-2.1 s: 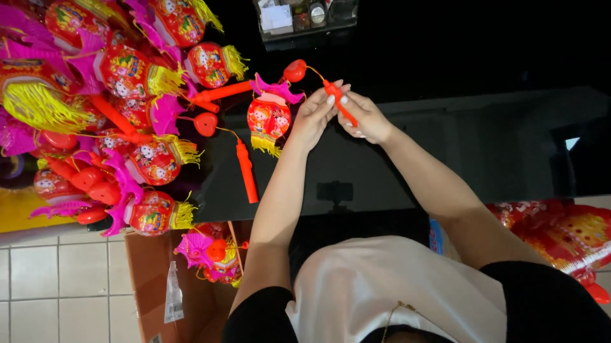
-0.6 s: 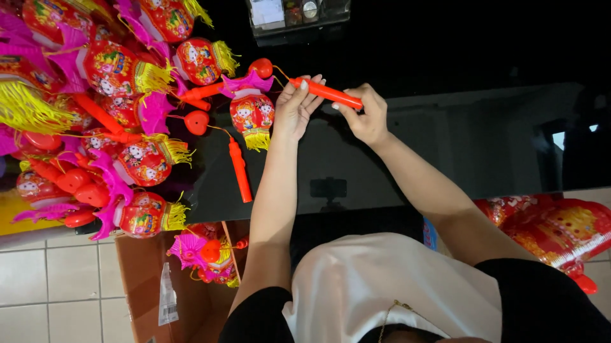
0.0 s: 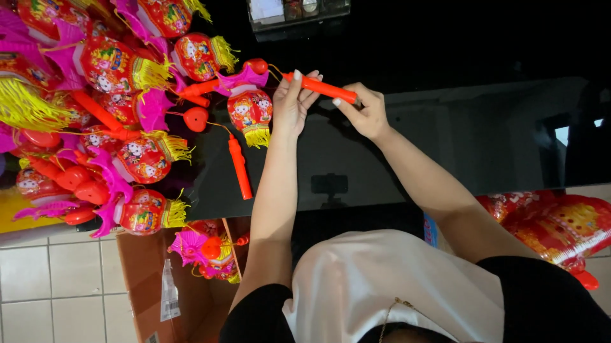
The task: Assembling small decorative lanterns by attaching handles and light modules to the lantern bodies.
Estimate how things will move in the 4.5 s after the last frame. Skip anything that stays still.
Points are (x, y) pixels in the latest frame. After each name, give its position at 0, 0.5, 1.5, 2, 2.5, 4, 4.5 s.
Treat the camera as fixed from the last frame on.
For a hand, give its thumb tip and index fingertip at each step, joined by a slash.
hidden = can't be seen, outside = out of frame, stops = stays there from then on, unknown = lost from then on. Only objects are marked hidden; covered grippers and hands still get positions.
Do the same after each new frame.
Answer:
red plastic lantern handle: (324, 89) (325, 84) (323, 91) (325, 87) (316, 90) (307, 106) (340, 49)
left hand: (299, 71)/(303, 72) (296, 72)/(305, 69) (293, 68)/(306, 77) (299, 73)/(309, 69) (299, 70)/(304, 79) (281, 70)/(292, 76) (291, 72)/(305, 72)
right hand: (336, 98)/(338, 97) (340, 93)/(344, 89) (333, 102)/(336, 93) (336, 97)/(339, 85) (330, 104)/(329, 105) (299, 114)/(301, 99) outside/(341, 20)

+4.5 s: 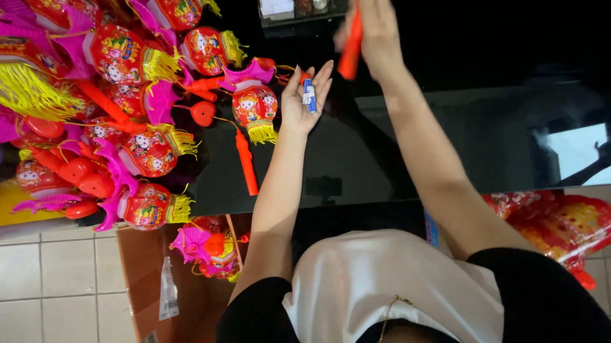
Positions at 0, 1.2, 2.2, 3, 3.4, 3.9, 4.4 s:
red plastic lantern handle: (351, 46) (338, 65) (324, 99) (328, 92) stops
pair of blue and white batteries: (309, 95) (330, 70) (331, 75) stops
left hand: (298, 69)/(312, 69) (295, 70)/(303, 67) (299, 69)/(306, 65) (305, 76)/(307, 60) (308, 75)/(307, 63) (312, 78)/(309, 61) (312, 79)/(310, 61)
right hand: outside/(353, 17) (323, 72)/(332, 49) (331, 109)/(330, 102) (335, 105)/(344, 98) (333, 105)/(339, 92) (330, 107)/(342, 93) (342, 96)/(339, 100)

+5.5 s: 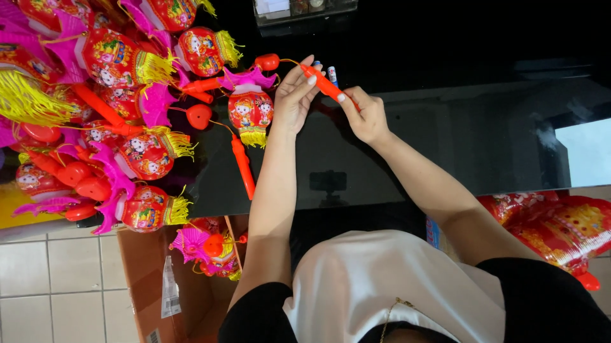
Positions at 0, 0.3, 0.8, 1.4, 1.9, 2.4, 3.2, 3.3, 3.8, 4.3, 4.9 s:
red lantern with pink top and yellow tassel: (250, 110) (250, 110) (250, 110) (250, 110) (250, 110) (250, 110) (250, 110) (250, 110) (269, 113) (280, 150) (202, 279)
red plastic lantern handle: (329, 89) (333, 89) (332, 89) (333, 88) (333, 87) (332, 89) (326, 85) (330, 90) (332, 87) (316, 130) (191, 246)
left hand: (314, 80)/(311, 58) (313, 79)/(309, 59) (310, 77)/(306, 57) (310, 77)/(306, 58) (309, 77)/(306, 59) (311, 78)/(308, 59) (313, 80)/(305, 71) (315, 83)/(305, 74) (294, 113)/(245, 88) (270, 151)/(256, 135) (183, 289)/(181, 288)
right hand: (341, 97)/(340, 99) (336, 101)/(346, 93) (335, 103)/(346, 93) (337, 100)/(346, 93) (337, 101)/(346, 93) (334, 102)/(340, 92) (345, 94)/(338, 106) (346, 94)/(338, 113) (350, 100)/(340, 95) (322, 130)/(316, 134) (215, 261)/(208, 256)

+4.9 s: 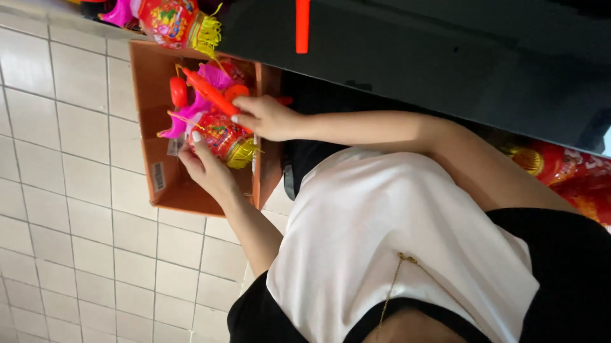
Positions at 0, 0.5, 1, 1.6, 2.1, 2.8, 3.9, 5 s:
left hand: (197, 136)/(194, 135) (211, 108)/(171, 113) outside outside unknown
right hand: (234, 120)/(228, 113) (273, 105)/(266, 99) outside outside outside outside outside outside

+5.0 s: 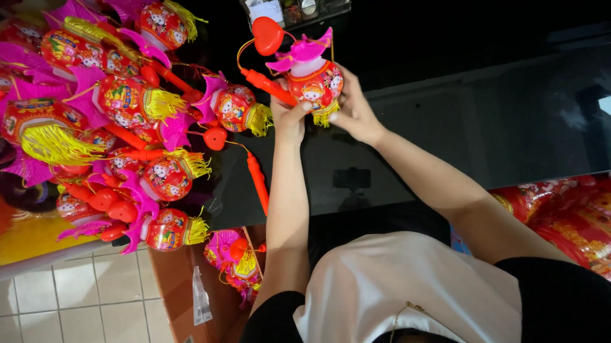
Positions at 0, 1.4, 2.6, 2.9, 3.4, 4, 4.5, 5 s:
red lantern with pink top and yellow tassel: (315, 84) (334, 75) (321, 76) (324, 82) (332, 89) (339, 80) (350, 84) (293, 95)
red plastic lantern handle: (269, 87) (298, 90) (284, 94) (285, 96) (297, 92) (308, 88) (291, 108) (322, 110)
left hand: (312, 103)/(290, 87) (339, 102)/(318, 85) (325, 103)/(299, 97) (317, 102)/(297, 98) (316, 95)/(309, 97) (317, 92)/(312, 76) (311, 99)/(312, 106) (302, 96)/(317, 82)
right hand: (328, 113)/(335, 67) (325, 106)/(334, 104) (324, 110)/(325, 82) (325, 115)/(319, 107) (354, 96)/(334, 74) (356, 102)/(346, 65) (345, 101)/(361, 62) (328, 94)/(319, 92)

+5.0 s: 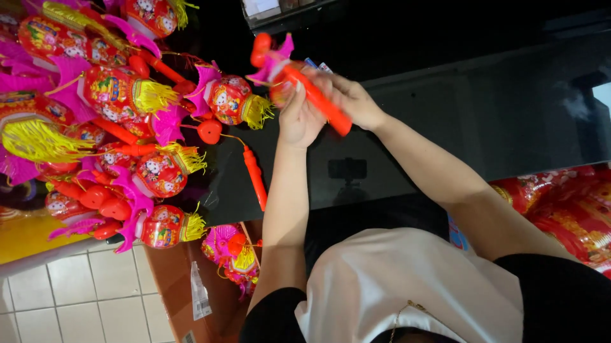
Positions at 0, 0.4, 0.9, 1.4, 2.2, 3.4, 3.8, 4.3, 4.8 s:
red lantern with pink top and yellow tassel: (290, 86) (273, 88) (253, 75) stops
red plastic lantern handle: (320, 101) (306, 86) (328, 75) (322, 73) (315, 77) (322, 82) (316, 86) (314, 102) (317, 77)
left hand: (299, 86)/(315, 71) (294, 73)/(289, 55) (300, 78)/(292, 55) (294, 75)/(290, 63) (295, 74)/(291, 68) (298, 75)/(297, 67) (295, 74)/(294, 74) (287, 79)/(284, 91) (291, 73)/(293, 71)
right hand: (326, 84)/(316, 83) (324, 97)/(319, 90) (344, 79)/(340, 72) (342, 77)/(341, 66) (343, 72)/(340, 84) (335, 84)/(328, 81) (329, 94)/(333, 94) (324, 111)/(326, 115) (331, 88)/(328, 86)

